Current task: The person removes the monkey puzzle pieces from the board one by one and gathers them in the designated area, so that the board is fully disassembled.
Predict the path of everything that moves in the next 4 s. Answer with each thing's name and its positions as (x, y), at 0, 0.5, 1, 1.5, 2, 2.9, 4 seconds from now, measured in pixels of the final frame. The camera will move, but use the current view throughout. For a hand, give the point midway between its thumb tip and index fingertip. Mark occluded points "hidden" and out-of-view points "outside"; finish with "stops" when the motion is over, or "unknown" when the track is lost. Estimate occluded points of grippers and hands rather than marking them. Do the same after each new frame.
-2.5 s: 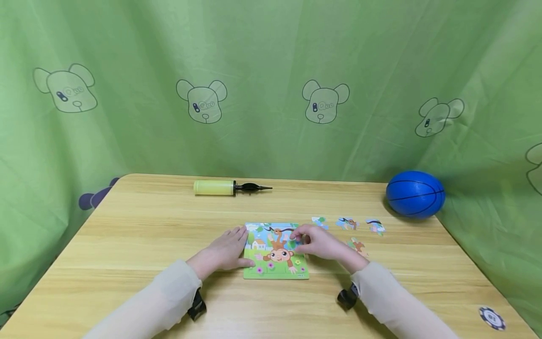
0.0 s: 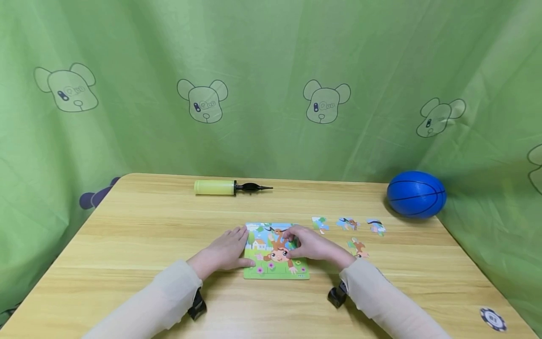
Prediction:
blue-green puzzle piece with monkey eye: (291, 247) (293, 245) (297, 242) (329, 237) (370, 239) (390, 249) (389, 250)
right hand: (297, 246) (298, 244) (308, 236) (346, 231) (385, 230) (403, 241) (383, 227)

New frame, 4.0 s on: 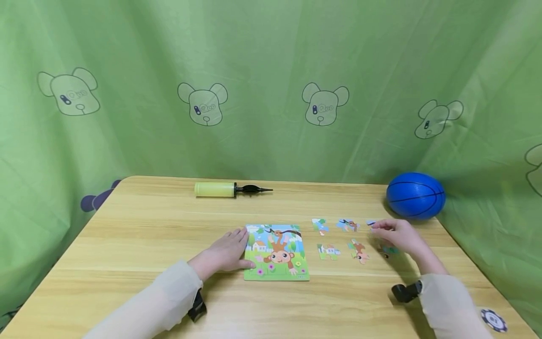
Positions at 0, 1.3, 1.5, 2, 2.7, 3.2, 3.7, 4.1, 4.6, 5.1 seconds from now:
green corner puzzle piece with yellow and pink flowers: (257, 269) (257, 269) (257, 268) (257, 267) (258, 264) (262, 261) (298, 262) (328, 273) (335, 287) (337, 289)
right hand: (383, 228) (275, 255) (272, 258) (271, 261) (274, 252) (281, 246) (318, 253) (347, 265) (351, 275) (352, 277)

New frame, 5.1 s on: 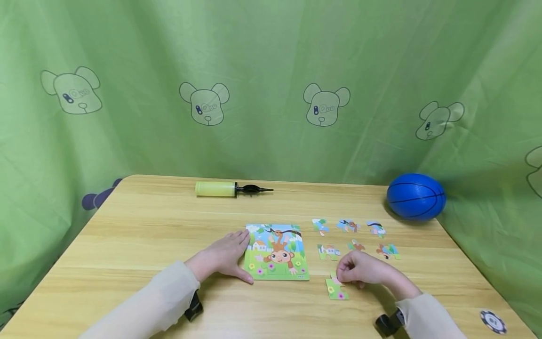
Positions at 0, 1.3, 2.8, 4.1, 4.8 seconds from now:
green edge puzzle piece with monkey chin: (278, 270) (278, 270) (279, 267) (281, 263) (302, 263)
right hand: (352, 277) (299, 258) (295, 257) (300, 254) (322, 253)

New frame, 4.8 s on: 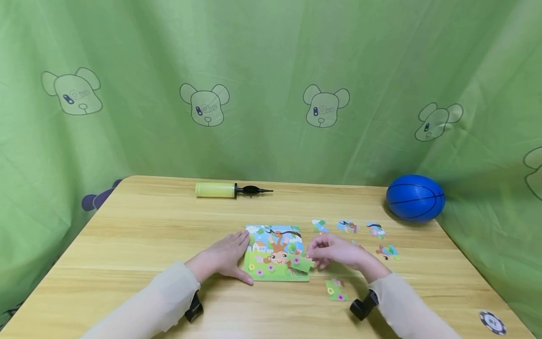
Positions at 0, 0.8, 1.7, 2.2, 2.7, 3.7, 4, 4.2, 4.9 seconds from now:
green edge puzzle piece with monkey chin: (302, 264) (370, 285) (374, 290) stops
green corner puzzle piece with monkey hand: (297, 273) (297, 273) (297, 273) (297, 273) (297, 273) (298, 266) (298, 265) (299, 264) (299, 260)
right hand: (322, 254) (387, 273) (380, 268) (332, 252) (307, 257) (307, 251) (307, 251) (307, 251) (317, 247)

